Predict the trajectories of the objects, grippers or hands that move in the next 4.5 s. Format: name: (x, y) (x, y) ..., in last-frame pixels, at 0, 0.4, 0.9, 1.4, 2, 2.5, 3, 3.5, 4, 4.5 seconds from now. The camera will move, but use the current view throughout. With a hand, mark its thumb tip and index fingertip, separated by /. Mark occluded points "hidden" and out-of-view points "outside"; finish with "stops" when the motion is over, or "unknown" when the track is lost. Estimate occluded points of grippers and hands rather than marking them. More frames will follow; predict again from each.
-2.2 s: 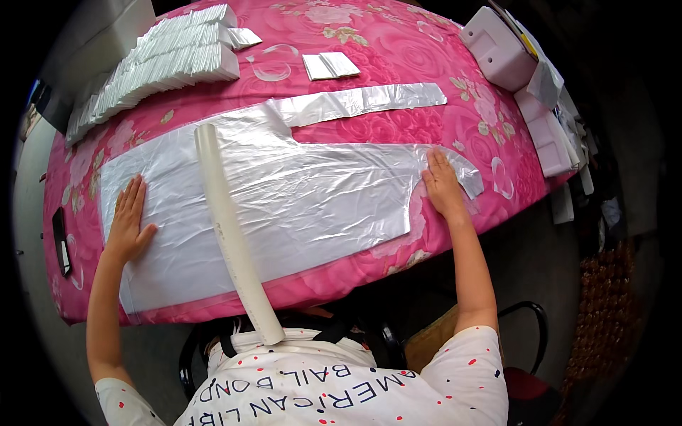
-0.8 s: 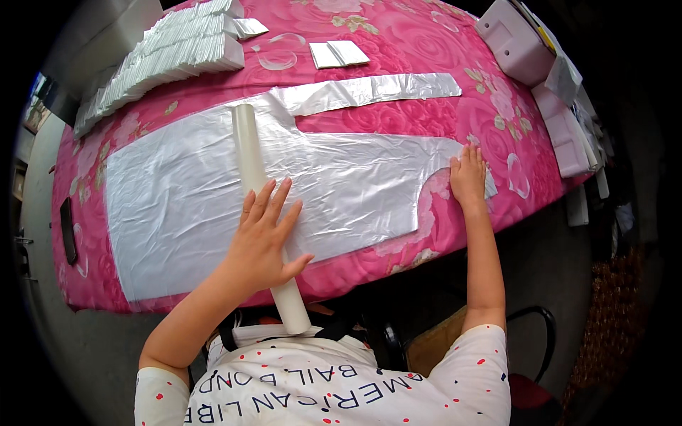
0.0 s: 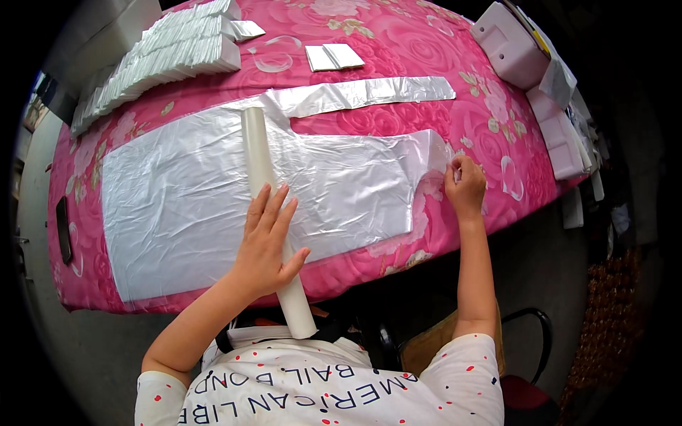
white plastic pipe: (271, 224) (272, 223) (266, 224) (266, 224) (266, 224) (288, 215) (304, 211) (298, 211) stops
thin white plastic apron: (293, 192) (293, 189) (281, 195) (281, 192) (244, 204) (217, 198) (211, 197) (208, 199) stops
left hand: (300, 251)/(295, 200) (303, 251)/(309, 202) (353, 183)/(353, 181) (346, 180)/(347, 178) (197, 218)/(205, 215) (132, 244)/(132, 238) (281, 222)/(276, 182) stops
right hand: (449, 164)/(456, 162) (442, 162)/(448, 156) (381, 210)/(388, 183) (439, 171)/(434, 171) (343, 267)/(359, 262) (313, 302)/(332, 298) (318, 299)/(335, 298) (286, 165)/(311, 188) (341, 81)/(336, 78) (469, 38)/(457, 25)

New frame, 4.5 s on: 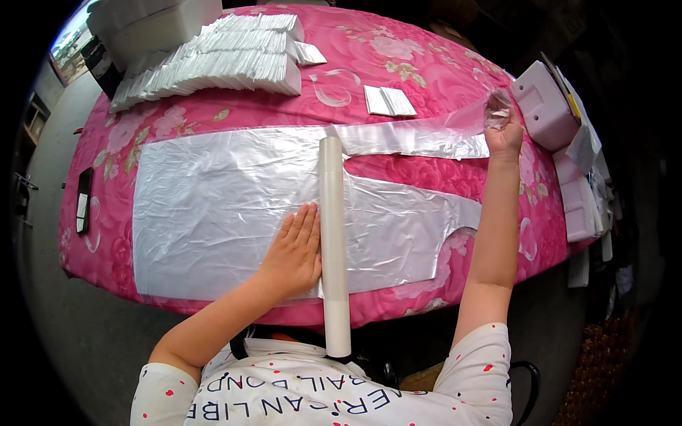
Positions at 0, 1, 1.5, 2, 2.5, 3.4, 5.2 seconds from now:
white plastic pipe: (334, 245) (341, 239) (286, 243) (194, 243) (154, 233) (214, 243) (218, 350)
thin white plastic apron: (240, 211) (229, 214) (209, 219) (171, 235) (139, 224) (190, 222) (324, 212)
left hand: (317, 253)/(317, 214) (327, 255)/(324, 210) (181, 230)/(171, 189) (129, 311)/(119, 282) (165, 325)/(134, 292) (186, 362)/(223, 329) (185, 390)/(203, 383)
right hand: (510, 104)/(502, 90) (304, 264)/(294, 233) (241, 293)/(227, 257) (194, 276)/(176, 246) (127, 233)/(141, 181) (169, 195)/(190, 180) (366, 138)/(372, 145)

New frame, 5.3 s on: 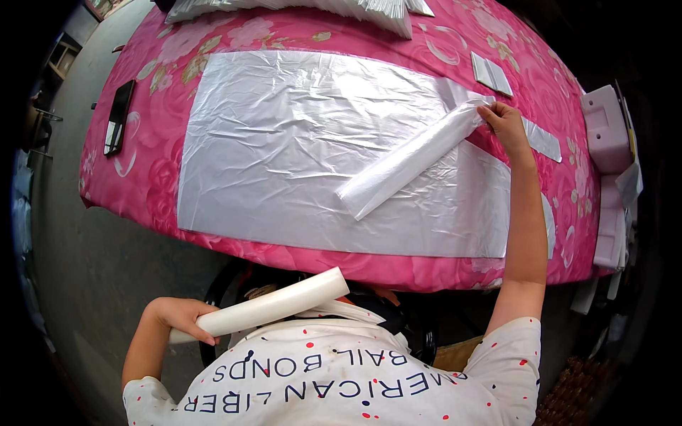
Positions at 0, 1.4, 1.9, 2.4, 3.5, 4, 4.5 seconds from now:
white plastic pipe: (261, 310) (348, 195) (348, 195) (348, 195) (472, 136) (373, 133) (385, 92)
thin white plastic apron: (412, 160) (369, 156) (374, 153) (381, 152) (377, 163) (359, 187) (359, 201)
right hand: (477, 106)/(479, 114) (425, 97)/(428, 104) (422, 95)/(427, 104) (425, 97)/(430, 106) (489, 186)/(501, 163) (398, 151)/(394, 121) (380, 236)/(356, 218)

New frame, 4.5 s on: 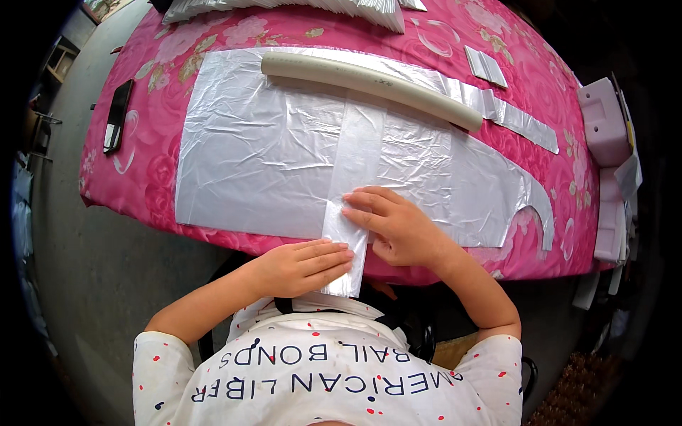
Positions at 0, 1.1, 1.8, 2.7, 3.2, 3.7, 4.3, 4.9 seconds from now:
thin white plastic apron: (353, 192) (362, 151) (364, 147) (351, 205) (350, 177) (359, 178) (350, 175) (299, 255)
left hand: (326, 277)/(347, 263) (361, 232)/(360, 174) (341, 199)/(347, 190) (328, 233)/(344, 215) (330, 184)/(317, 144) (374, 221)/(356, 148) (325, 253)/(324, 206) (283, 266)/(284, 249)
right hand: (374, 227)/(349, 209) (372, 182)/(381, 182) (388, 175)/(371, 160) (376, 224)/(367, 213) (366, 181)/(375, 199) (367, 185)/(375, 196) (341, 177)/(347, 138) (309, 240)/(305, 229)

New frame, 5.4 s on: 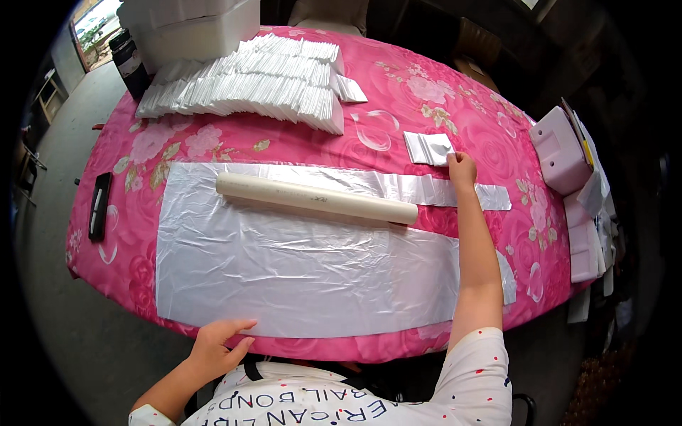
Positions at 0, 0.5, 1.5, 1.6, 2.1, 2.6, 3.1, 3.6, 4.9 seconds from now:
white plastic pipe: (318, 199) (306, 195) (316, 271) (316, 271) (345, 288) (355, 293) (368, 300) (362, 294) (366, 292)
thin white plastic apron: (314, 253) (314, 253) (314, 253) (314, 253) (336, 252) (337, 245) (316, 228) (279, 244) (254, 241)
left hand: (249, 343)/(251, 325) (225, 256)/(220, 221) (234, 257)/(229, 213) (268, 276)/(265, 228) (362, 333)/(372, 290) unknown
right hand: (447, 152)/(453, 152) (361, 209)/(364, 175) (494, 271)/(500, 258) (497, 270)/(501, 260) (494, 269)/(497, 270) (432, 257)/(436, 246) (350, 298)/(346, 282) (343, 355)/(367, 331) (357, 361)/(372, 364)

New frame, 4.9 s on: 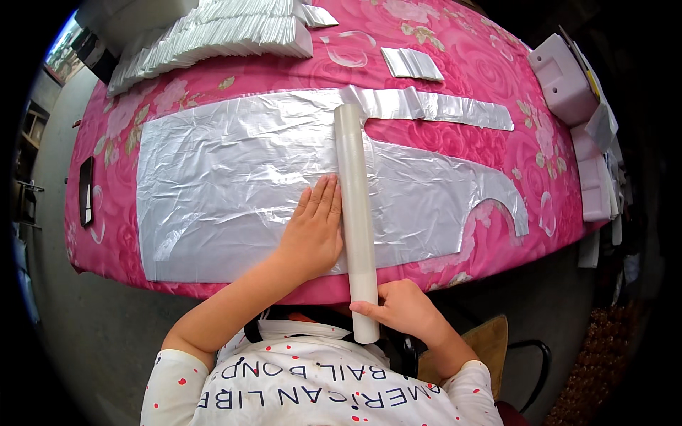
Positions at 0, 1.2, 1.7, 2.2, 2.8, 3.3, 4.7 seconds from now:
white plastic pipe: (357, 220) (359, 218) (359, 218) (359, 218) (356, 222) (302, 227) (139, 246)
thin white plastic apron: (250, 190) (257, 182) (256, 172) (257, 179) (245, 184) (238, 189) (188, 179)
left hand: (337, 227)/(337, 186) (334, 232)/(334, 189) (345, 230)/(338, 187) (347, 225)/(343, 187) (324, 135)/(330, 125) (179, 156)/(191, 136) (181, 342)/(186, 308)
right hand: (352, 302)/(373, 306) (508, 106)/(500, 94) (191, 169)/(176, 150) (192, 272)/(167, 239) (361, 251)/(353, 214) (270, 276)/(254, 234) (139, 256)/(140, 226)

